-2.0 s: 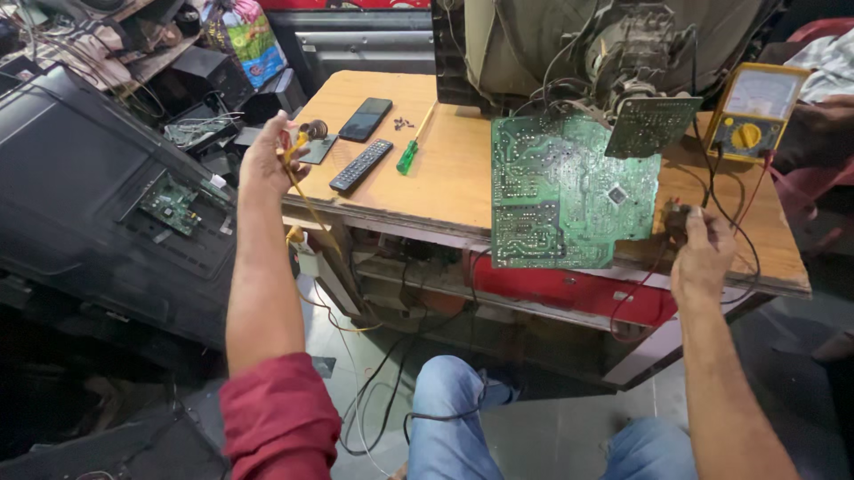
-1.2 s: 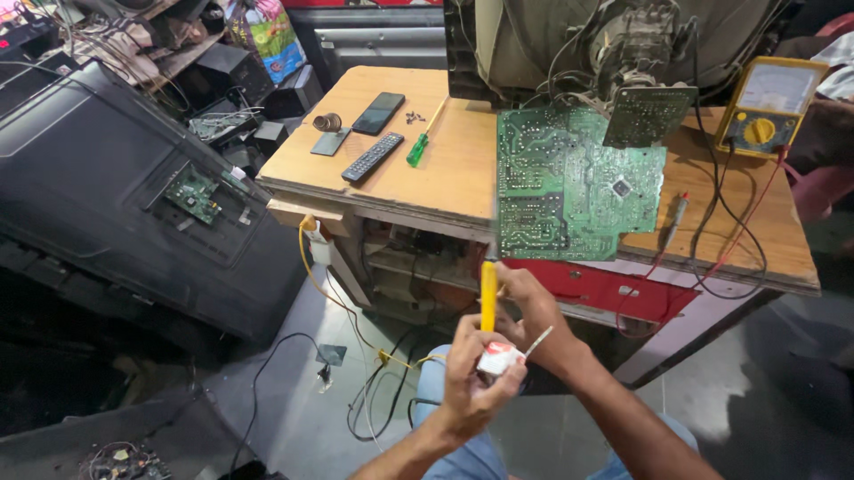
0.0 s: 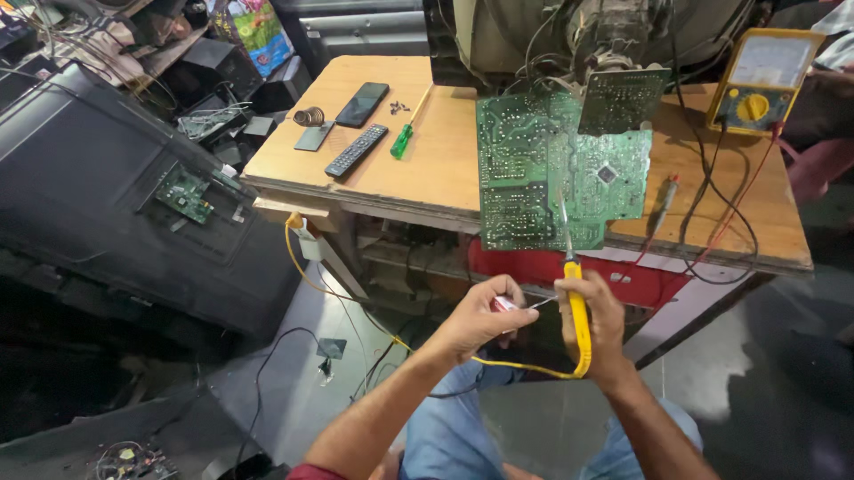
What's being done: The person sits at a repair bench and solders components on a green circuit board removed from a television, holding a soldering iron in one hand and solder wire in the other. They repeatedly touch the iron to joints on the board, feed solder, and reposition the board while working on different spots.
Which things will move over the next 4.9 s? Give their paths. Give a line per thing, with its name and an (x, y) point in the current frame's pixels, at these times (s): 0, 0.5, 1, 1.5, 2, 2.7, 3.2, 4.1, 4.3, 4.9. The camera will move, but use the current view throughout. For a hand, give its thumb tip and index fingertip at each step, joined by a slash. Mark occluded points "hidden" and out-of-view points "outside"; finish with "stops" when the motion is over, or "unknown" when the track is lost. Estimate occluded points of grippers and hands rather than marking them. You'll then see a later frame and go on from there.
yellow soldering iron: (572, 273) (602, 226) (597, 212) (594, 209) (597, 207) (603, 198) (591, 207) (582, 211) stops
small solder wire spool: (503, 305) (469, 204) (474, 161) (476, 156) (481, 151) (489, 149) (492, 153) stops
left hand: (534, 314)/(521, 306) (493, 198)/(492, 194) (493, 158)/(489, 151) (496, 150)/(489, 153) (500, 147)/(492, 150) (505, 146)/(498, 147) stops
right hand: (560, 292)/(563, 282) (602, 252)/(605, 218) (606, 226)/(605, 205) (602, 222)/(602, 202) (603, 223)/(603, 202) (610, 213)/(609, 194) (597, 221)/(598, 201) (585, 230)/(580, 207) stops

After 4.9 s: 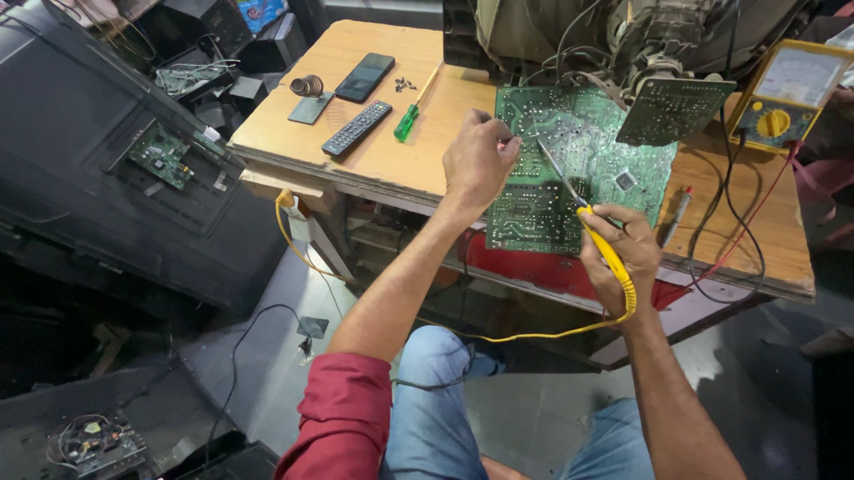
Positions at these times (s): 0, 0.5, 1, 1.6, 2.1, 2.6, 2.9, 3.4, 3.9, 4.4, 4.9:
yellow soldering iron: (586, 216) (588, 215) (588, 213) (586, 214) (590, 214) (586, 213) (584, 208) (581, 201) (597, 191) stops
small solder wire spool: (502, 145) (501, 145) (500, 145) (490, 141) (482, 143) (476, 145) (476, 143) (482, 140) (485, 138) stops
left hand: (519, 142)/(509, 143) (519, 140)/(508, 141) (518, 140)/(508, 143) (509, 139)/(501, 139) (502, 140)/(492, 138) (498, 141)/(488, 141) (499, 138)/(491, 139) (502, 136)/(496, 138) (505, 133)/(498, 137) stops
right hand: (585, 234)/(586, 213) (589, 233)/(589, 211) (589, 234)/(587, 212) (585, 234)/(585, 212) (590, 233)/(591, 214) (587, 231)/(587, 214) (585, 227)/(584, 206) (583, 218)/(584, 197) (602, 207)/(599, 190) stops

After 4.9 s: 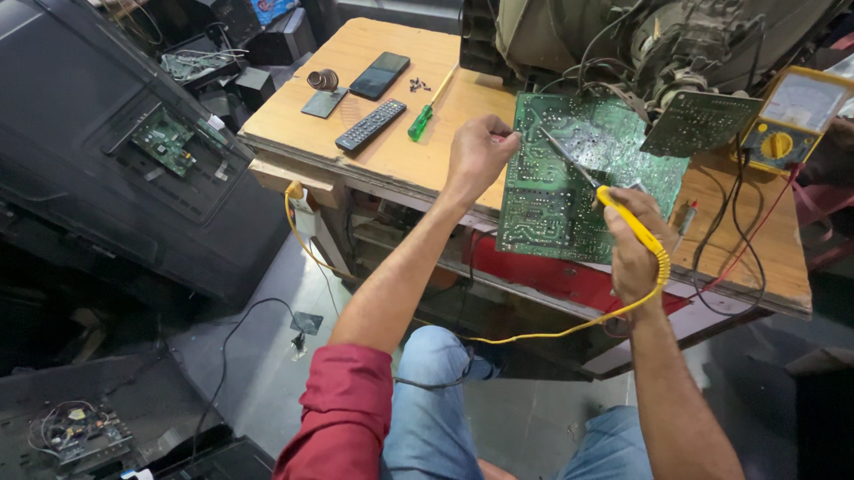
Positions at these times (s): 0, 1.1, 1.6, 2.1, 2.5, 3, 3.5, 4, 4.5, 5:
right hand: (611, 211)/(609, 194) (609, 209)/(613, 193) (601, 213)/(605, 197) (607, 211)/(607, 196) (613, 209)/(609, 194) (614, 207)/(612, 193) (608, 207)/(607, 196) (600, 211)/(605, 195) (593, 215)/(600, 196) (598, 209)/(603, 193)

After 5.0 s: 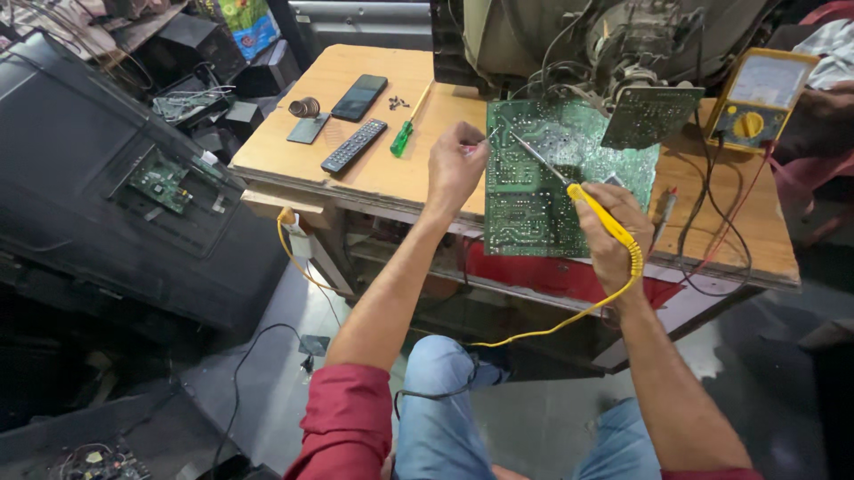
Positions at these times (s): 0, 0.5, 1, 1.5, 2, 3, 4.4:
yellow soldering iron: (576, 193) (576, 188) (572, 190) (576, 191) (574, 188) (581, 184) (551, 225)
small solder wire spool: (467, 147) (464, 148) (460, 150) (462, 149) (462, 147) (459, 145) (503, 231)
left hand: (485, 142)/(479, 139) (484, 147)/(482, 143) (482, 145)/(477, 143) (482, 147)/(479, 143) (480, 145)/(479, 142) (480, 142)/(478, 139) (532, 240)/(533, 235)
right hand: (582, 204)/(585, 188) (582, 201)/(583, 186) (576, 202)/(579, 186) (580, 203)/(583, 187) (581, 199)/(578, 185) (597, 191)/(588, 179) (546, 247)/(545, 235)

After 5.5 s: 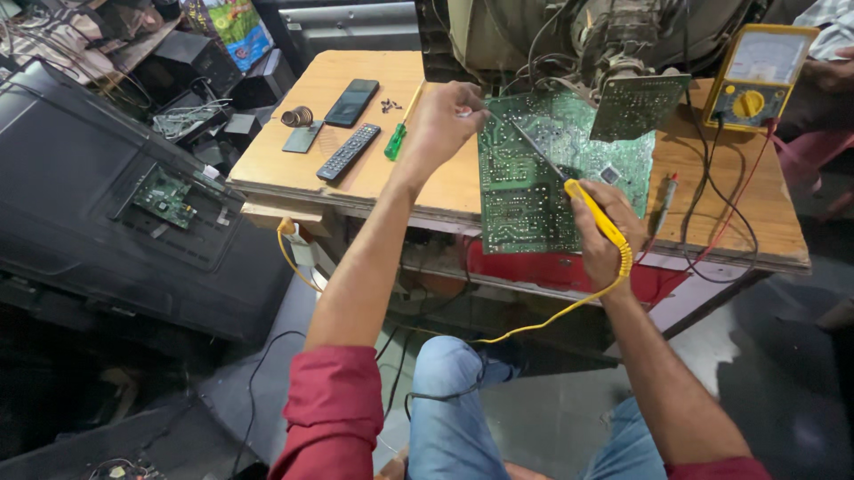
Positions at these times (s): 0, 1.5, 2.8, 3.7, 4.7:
yellow soldering iron: (574, 189) (573, 189) (576, 186) (571, 190) (557, 198)
right hand: (579, 201)/(584, 186) (576, 202)/(581, 184) (582, 197)/(582, 181) (576, 201)/(582, 184) (554, 214)/(561, 190)

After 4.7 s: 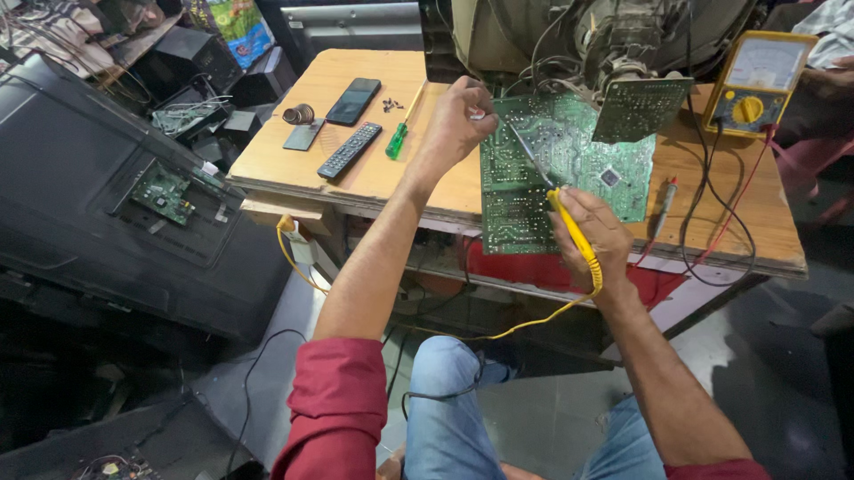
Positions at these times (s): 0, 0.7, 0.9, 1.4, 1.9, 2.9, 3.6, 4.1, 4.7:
right hand: (554, 216)/(561, 191) (555, 215)/(561, 191) (557, 216)/(561, 191) (563, 213)/(571, 189) (568, 209)/(577, 187) stops

